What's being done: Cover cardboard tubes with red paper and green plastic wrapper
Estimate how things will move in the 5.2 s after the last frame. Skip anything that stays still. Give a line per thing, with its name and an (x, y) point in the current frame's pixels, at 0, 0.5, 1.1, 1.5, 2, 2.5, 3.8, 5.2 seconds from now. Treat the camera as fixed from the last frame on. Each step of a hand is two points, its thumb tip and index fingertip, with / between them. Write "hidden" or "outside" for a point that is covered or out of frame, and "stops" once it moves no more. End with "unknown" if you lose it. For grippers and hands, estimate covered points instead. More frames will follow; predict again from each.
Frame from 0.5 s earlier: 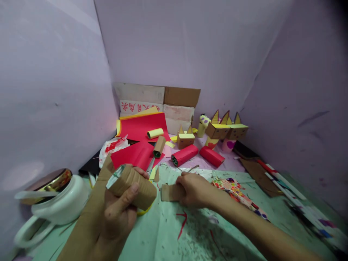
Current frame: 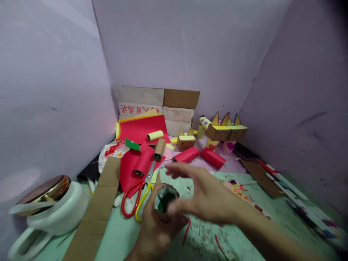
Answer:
rolled brown cardboard tube: (166, 202) (197, 213) (188, 224) (198, 208) (192, 206) (188, 199) (184, 202) (189, 202)
colorful patterned glue gun: (239, 192) (239, 192) (239, 192) (239, 192) (234, 193) (247, 190) (209, 199) (227, 200)
cardboard scrap with one green side: (133, 145) (144, 149) stops
left hand: (186, 213)/(175, 194) (206, 226)/(194, 196) (202, 252)/(196, 205) (189, 219)/(181, 184) (189, 207)/(176, 189) (185, 199)/(174, 187) (192, 206)/(183, 192) (190, 207)/(178, 190)
right hand: (161, 202)/(163, 165) (191, 226)/(187, 191) (205, 257)/(191, 194) (201, 223)/(200, 201) (243, 200)/(249, 199) (248, 201)/(249, 208) (214, 213)/(219, 221) (232, 215)/(233, 218)

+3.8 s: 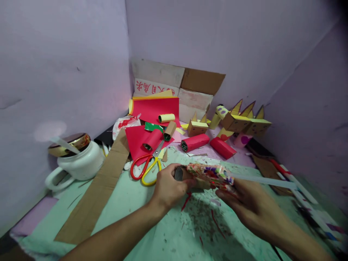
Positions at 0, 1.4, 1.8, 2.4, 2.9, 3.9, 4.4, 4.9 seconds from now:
rolled brown cardboard tube: (188, 176) (193, 177) (194, 177) (194, 176) (195, 178) (191, 177) (194, 179) (194, 188)
colorful patterned glue gun: (213, 178) (230, 182) (237, 184) (236, 185) (239, 188) (221, 182) (249, 168) (240, 178)
left hand: (195, 181)/(188, 169) (194, 180)/(183, 166) (194, 179)/(183, 167) (195, 179)/(184, 167) (194, 180)/(184, 168) (194, 181)/(186, 169) (191, 182)/(181, 169) (189, 193)/(182, 178)
right hand: (216, 189)/(218, 197) (233, 195)/(233, 198) (240, 196)/(237, 197) (238, 196)/(238, 200) (240, 201)/(235, 202) (224, 194)/(219, 193) (246, 175)/(246, 180) (219, 200)/(222, 171)

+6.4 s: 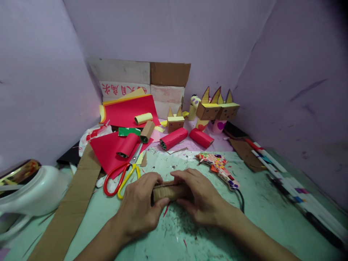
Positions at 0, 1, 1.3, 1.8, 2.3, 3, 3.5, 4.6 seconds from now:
rolled brown cardboard tube: (170, 192) (173, 192) (174, 193) (176, 192) (173, 193) (173, 192) (174, 192) (175, 199)
left hand: (166, 198)/(164, 185) (168, 195)/(165, 189) (170, 198)/(170, 187) (172, 198)/(170, 190) (156, 191)/(158, 175) (144, 173)/(139, 193) (164, 199)/(162, 186) (180, 212)/(180, 186)
right hand: (183, 199)/(172, 176) (179, 199)/(177, 172) (180, 199)/(177, 174) (180, 199)/(177, 174) (180, 198)/(177, 170) (181, 197)/(178, 170) (180, 198)/(177, 172) (185, 203)/(181, 190)

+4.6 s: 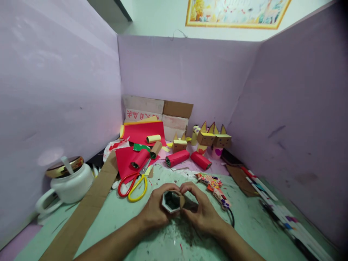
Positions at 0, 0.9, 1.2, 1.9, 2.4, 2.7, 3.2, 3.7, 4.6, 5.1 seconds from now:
rolled brown cardboard tube: (176, 202) (164, 189) (165, 191) (167, 191) (168, 192) (168, 192) (165, 188) (168, 194) (182, 215) (188, 185)
colorful patterned glue gun: (213, 187) (213, 174) (207, 183) (197, 194) (196, 199) (196, 198) (202, 189) (205, 179) stops
left hand: (179, 212)/(181, 192) (170, 193)/(168, 179) (166, 191)/(170, 182) (162, 194)/(171, 184) (161, 197)/(172, 187) (162, 196)/(172, 186) (162, 191)/(170, 181) (170, 198)/(174, 182) (181, 225)/(191, 202) (172, 195)/(171, 187)
right hand: (183, 208)/(181, 195) (206, 184)/(205, 186) (201, 197)/(196, 196) (197, 205)/(190, 179) (201, 208)/(188, 184) (200, 209)/(187, 185) (200, 198)/(194, 183) (203, 184)/(211, 194) (197, 201)/(186, 190) (195, 188)/(203, 177)

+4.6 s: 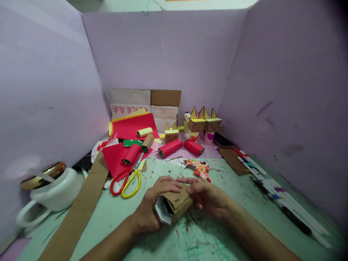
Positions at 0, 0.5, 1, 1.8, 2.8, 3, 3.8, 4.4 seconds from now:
rolled brown cardboard tube: (174, 205) (179, 174) (176, 179) (169, 185) (162, 185) (162, 187) (171, 193) (182, 181)
left hand: (174, 214)/(181, 191) (164, 187)/(163, 179) (161, 187)/(160, 188) (173, 203)/(166, 171) (172, 196)/(166, 175) (173, 197)/(167, 176) (167, 194)/(171, 180) (173, 195)/(161, 167)
right hand: (188, 190)/(179, 179) (186, 177)/(194, 165) (183, 185)/(192, 173) (179, 189)/(177, 171) (185, 201)/(169, 187) (184, 203)/(167, 189) (179, 191)/(175, 186) (189, 181)/(186, 179)

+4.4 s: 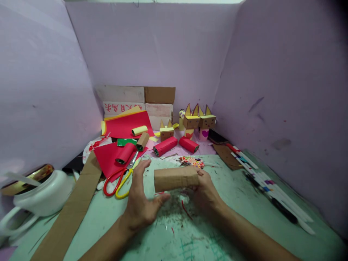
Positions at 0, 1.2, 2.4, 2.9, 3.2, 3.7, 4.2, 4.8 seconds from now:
rolled brown cardboard tube: (176, 178) (168, 178) (145, 168) (148, 170) (158, 181) stops
red paper-covered tube: (189, 144) (189, 144) (187, 145) (188, 162) (176, 184) (177, 182) (177, 182) (196, 144)
left hand: (167, 192)/(154, 165) (168, 189)/(159, 172) (154, 178)/(147, 163) (156, 183)/(149, 168) (164, 198)/(163, 178) (162, 199)/(162, 189) (162, 199)/(163, 186) (162, 189)/(163, 177)
right hand: (183, 178)/(181, 177) (175, 176)/(175, 178) (187, 136)/(189, 134) (183, 167)/(184, 155) (172, 198)/(171, 175) (173, 197)/(171, 174) (172, 201)/(169, 175) (191, 150)/(194, 144)

